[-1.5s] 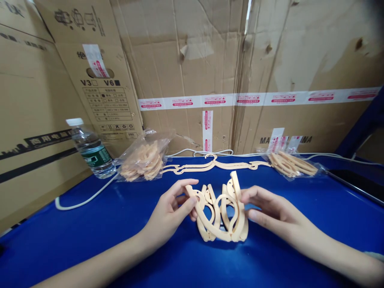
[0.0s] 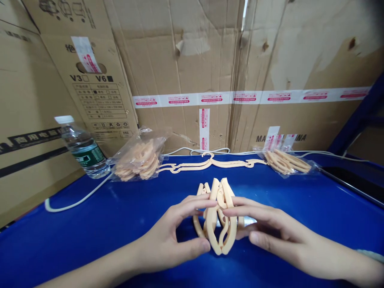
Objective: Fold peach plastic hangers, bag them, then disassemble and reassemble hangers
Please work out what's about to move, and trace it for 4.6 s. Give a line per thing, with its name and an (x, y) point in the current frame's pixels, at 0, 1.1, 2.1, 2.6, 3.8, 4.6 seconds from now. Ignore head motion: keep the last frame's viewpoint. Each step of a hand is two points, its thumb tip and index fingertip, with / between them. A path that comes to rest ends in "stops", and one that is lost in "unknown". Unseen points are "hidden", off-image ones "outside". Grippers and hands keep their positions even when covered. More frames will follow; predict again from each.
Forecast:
peach folding plastic hanger: (220, 219) (253, 214) (235, 201) (234, 200) (230, 194) (231, 196)
peach folding plastic hanger: (201, 210) (200, 203) (188, 202) stops
peach folding plastic hanger: (229, 210) (226, 208) (212, 201) stops
left hand: (212, 250)/(219, 204) outside/(235, 233) (210, 267)/(223, 224) (210, 264)/(222, 226) (210, 260)/(223, 224) (181, 229)/(192, 220)
right hand: (250, 237)/(227, 212) (264, 254)/(236, 198) (251, 219)/(233, 210) (249, 220)/(228, 209) (247, 236)/(225, 211) (247, 243)/(225, 213)

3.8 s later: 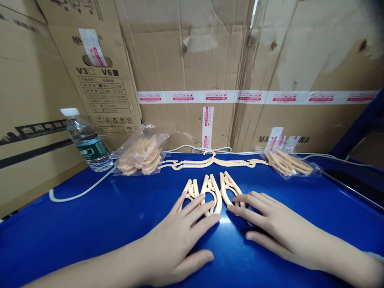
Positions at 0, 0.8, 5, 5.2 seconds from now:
left hand: (210, 255)/(224, 220) (182, 224)/(194, 215) (189, 168)/(188, 165) (189, 168)/(188, 165)

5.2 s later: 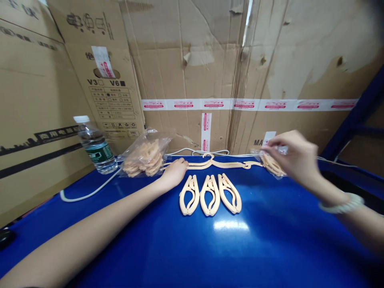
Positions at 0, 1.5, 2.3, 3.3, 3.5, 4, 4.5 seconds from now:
peach folding plastic hanger: (212, 165) (216, 169) (214, 178) (218, 183) (219, 192) (217, 204) (217, 209)
left hand: (189, 170)/(188, 167) (188, 183)/(178, 167) (192, 183)/(191, 176) (196, 186)/(186, 170) (198, 188)/(184, 169) (208, 198)/(198, 180) (211, 206)/(206, 203)

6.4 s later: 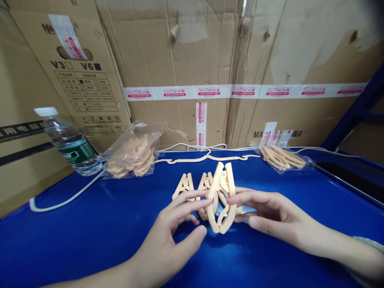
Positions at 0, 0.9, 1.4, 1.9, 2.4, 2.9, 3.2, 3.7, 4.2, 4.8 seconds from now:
peach folding plastic hanger: (229, 186) (229, 186) (229, 186) (225, 192) (224, 188) (220, 186) (220, 188) stops
peach folding plastic hanger: (221, 199) (258, 183) (253, 186) (248, 189) (245, 186) (241, 185) (241, 186) (244, 189) stops
peach folding plastic hanger: (208, 157) (208, 157) (208, 157) (208, 157) (208, 157) (208, 157) (208, 157) (207, 157) (211, 156) (222, 140)
left hand: (203, 225)/(215, 205) (201, 232)/(220, 223) (197, 245)/(220, 227) (210, 264)/(217, 218) (213, 267)/(213, 212) (209, 241)/(210, 200) (208, 244)/(210, 201) (204, 244)/(214, 203) (199, 237)/(212, 199) (167, 171)/(167, 164)
right hand: (248, 221)/(228, 203) (255, 178)/(255, 184) unknown

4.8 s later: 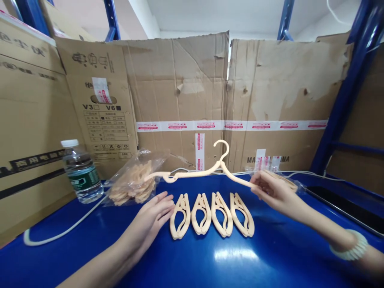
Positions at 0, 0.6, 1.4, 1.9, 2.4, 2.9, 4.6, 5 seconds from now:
peach folding plastic hanger: (218, 166) (206, 199) (206, 198) (214, 237) (212, 236) (216, 231) hidden (256, 211)
left hand: (171, 197)/(170, 190) (182, 205)/(179, 196) (182, 205)/(178, 203) (196, 217)/(188, 206) (199, 225)/(193, 224) (207, 237)/(208, 218) (204, 275)/(216, 236) (216, 287)/(210, 223)
right hand: (252, 187)/(253, 188) (252, 200)/(239, 198) (247, 202)/(241, 187) (241, 209)/(241, 202) (232, 248)/(221, 238) (236, 251)/(221, 229) unknown

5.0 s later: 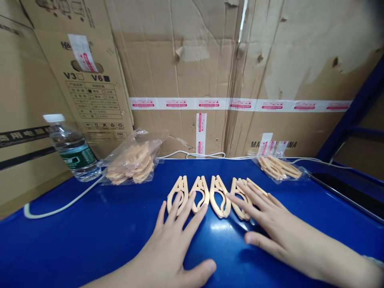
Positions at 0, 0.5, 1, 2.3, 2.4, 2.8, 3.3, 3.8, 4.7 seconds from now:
peach folding plastic hanger: (220, 198) (215, 185) (209, 168) stops
peach folding plastic hanger: (178, 195) (177, 185) (179, 168) stops
peach folding plastic hanger: (199, 194) (196, 184) (194, 167) stops
peach folding plastic hanger: (239, 198) (233, 184) (225, 167) stops
peach folding plastic hanger: (259, 196) (255, 187) (242, 169) (238, 166) (237, 166) (237, 167) (239, 170) (239, 170) (236, 168)
clear plastic bag: (134, 150) (134, 150) (134, 150) (162, 159) (172, 170) (199, 210) (201, 209) (203, 219) (205, 243)
left hand: (211, 265)/(208, 206) (208, 235)/(203, 191) (196, 187)/(197, 168) (160, 176)/(172, 176) (169, 185)/(180, 187) (174, 193)/(183, 189) (177, 205)/(178, 199) (177, 210)/(183, 203) (181, 190)/(181, 185)
right hand: (243, 236)/(228, 198) (224, 221)/(215, 190) (214, 185)/(211, 167) (238, 175)/(228, 176) (236, 174)/(228, 173) (241, 168)/(235, 166) (234, 196)/(226, 183) (248, 228)/(238, 226) (238, 178)/(233, 177)

